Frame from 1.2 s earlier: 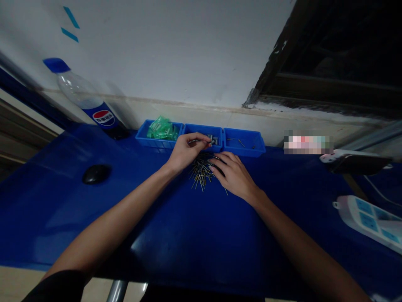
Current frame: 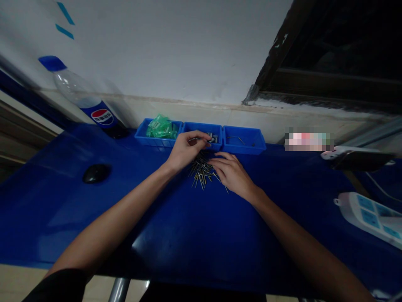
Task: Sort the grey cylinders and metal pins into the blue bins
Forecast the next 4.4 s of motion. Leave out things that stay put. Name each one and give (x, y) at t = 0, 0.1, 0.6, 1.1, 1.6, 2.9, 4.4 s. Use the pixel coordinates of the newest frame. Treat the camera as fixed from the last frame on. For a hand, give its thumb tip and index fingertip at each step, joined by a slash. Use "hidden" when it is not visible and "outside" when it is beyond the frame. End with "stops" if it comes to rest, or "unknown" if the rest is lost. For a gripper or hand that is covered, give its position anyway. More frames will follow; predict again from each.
pile of metal pins: (203, 171) (203, 171) (203, 171) (203, 171) (203, 171) (203, 171) (220, 172)
left hand: (208, 142)/(211, 140) (208, 142)/(211, 140) (209, 143)/(213, 141) (211, 143)/(213, 141) (220, 153)/(221, 149) (217, 145)/(219, 144) (214, 167)/(209, 152)
right hand: (216, 167)/(204, 164) (218, 166)/(205, 163) (220, 166)/(205, 162) (222, 156)/(213, 151) (222, 151)/(225, 148) (223, 150)/(224, 150) (227, 169)/(234, 157)

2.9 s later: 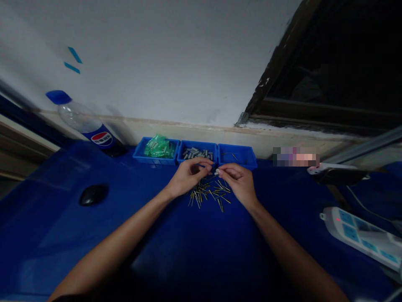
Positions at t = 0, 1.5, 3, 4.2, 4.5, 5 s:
pile of metal pins: (209, 192) (215, 188) (216, 185) (214, 188) stops
left hand: (212, 168)/(214, 165) (210, 186)/(205, 170) (207, 177)/(208, 172) (210, 180)/(209, 171) (216, 183)/(215, 173) (201, 179)/(208, 178)
right hand: (218, 171)/(219, 170) (223, 188)/(229, 174) (236, 171)/(231, 169) (223, 178)/(222, 173) (218, 182)/(218, 179) (236, 172)/(235, 167)

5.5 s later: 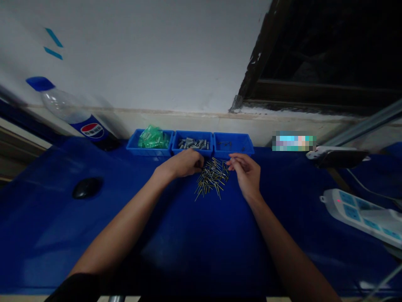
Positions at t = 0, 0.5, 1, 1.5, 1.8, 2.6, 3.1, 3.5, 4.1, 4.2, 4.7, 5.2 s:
thin metal pin: hidden hidden hidden hidden (216, 158) (231, 151) hidden hidden hidden hidden hidden hidden
left hand: (198, 170)/(201, 171) (199, 170)/(201, 171) (196, 172)/(199, 173) (196, 164)/(198, 168) (215, 160)/(215, 157) (203, 168)/(210, 171) (202, 167)/(208, 168) (203, 166)/(208, 167) (199, 168)/(208, 168) (199, 168)/(208, 167) (197, 164)/(206, 165) (208, 161)/(211, 157)
right hand: (231, 158)/(229, 157) (230, 160)/(228, 158) (232, 160)/(228, 159) (225, 151)/(219, 150) (218, 159)/(217, 156) (232, 150)/(229, 150) (225, 158)/(222, 158) (224, 159)/(221, 160) (223, 161)/(220, 161) (224, 161)/(220, 161) (225, 159)/(221, 160) (223, 165)/(220, 160)

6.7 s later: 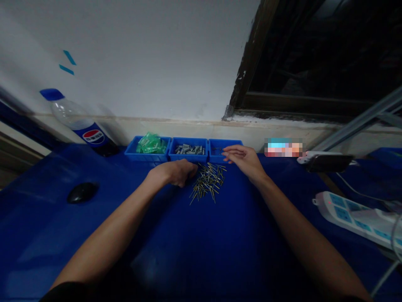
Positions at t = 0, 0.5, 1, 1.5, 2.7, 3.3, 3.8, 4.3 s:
thin metal pin: hidden (212, 164) (220, 156) hidden hidden hidden hidden hidden
left hand: (178, 181)/(189, 180) (210, 162)/(210, 163) (206, 163)/(208, 162) (195, 171)/(202, 173) (207, 160)/(209, 158) (210, 165)/(210, 164) (202, 170)/(208, 170) (196, 168)/(206, 169)
right hand: (224, 154)/(223, 151) (216, 167)/(214, 161) (221, 158)/(222, 157) (225, 155)/(223, 153) (218, 165)/(215, 156) (218, 160)/(219, 158) (226, 154)/(226, 151) (223, 156)/(222, 154)

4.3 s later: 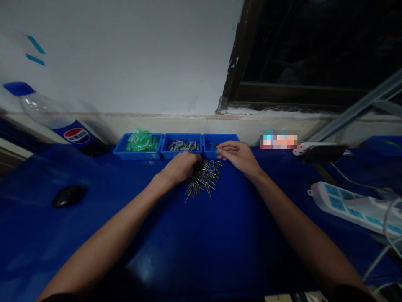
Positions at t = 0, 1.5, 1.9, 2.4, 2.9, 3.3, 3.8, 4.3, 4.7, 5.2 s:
thin metal pin: hidden hidden hidden hidden hidden hidden (210, 160) (210, 158) (219, 146) hidden
left hand: (190, 165)/(201, 165) (198, 167)/(207, 167) (196, 165)/(201, 167) (196, 165)/(206, 164) (196, 166)/(205, 166) (196, 167)/(208, 166) (202, 162)/(211, 156) (208, 159)/(209, 148) (203, 165)/(215, 163) (198, 165)/(206, 165)
right hand: (217, 151)/(216, 149) (220, 148)/(220, 146) (220, 149)/(218, 146) (220, 150)/(217, 148) (218, 151)/(216, 149) (218, 152)/(216, 150) (217, 153)/(214, 152) (211, 158)/(211, 157) (222, 146)/(221, 144) (220, 150)/(217, 148)

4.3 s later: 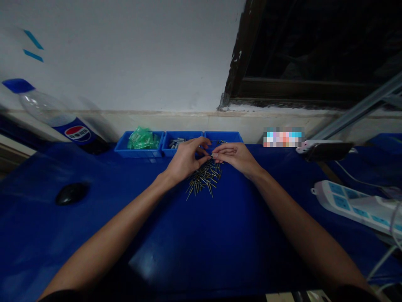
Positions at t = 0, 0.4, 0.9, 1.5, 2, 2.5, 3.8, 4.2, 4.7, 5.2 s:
thin metal pin: (212, 156) (221, 144) hidden hidden hidden hidden hidden hidden hidden hidden
thin metal pin: hidden hidden hidden (210, 157) (220, 141) hidden hidden hidden hidden hidden
thin metal pin: hidden hidden hidden hidden hidden hidden (212, 159) (220, 146) hidden hidden
left hand: (209, 157)/(211, 146) (204, 164)/(216, 161) (199, 163)/(208, 163) (206, 158)/(208, 152) (197, 156)/(200, 156) unknown
right hand: (212, 156)/(213, 155) (224, 144)/(223, 141) (221, 147)/(219, 146) (213, 155)/(213, 154) (225, 144)/(224, 140) (224, 162)/(220, 160) (215, 161)/(212, 159) (223, 146)/(223, 142) (225, 144)/(224, 142) (218, 156)/(215, 153)

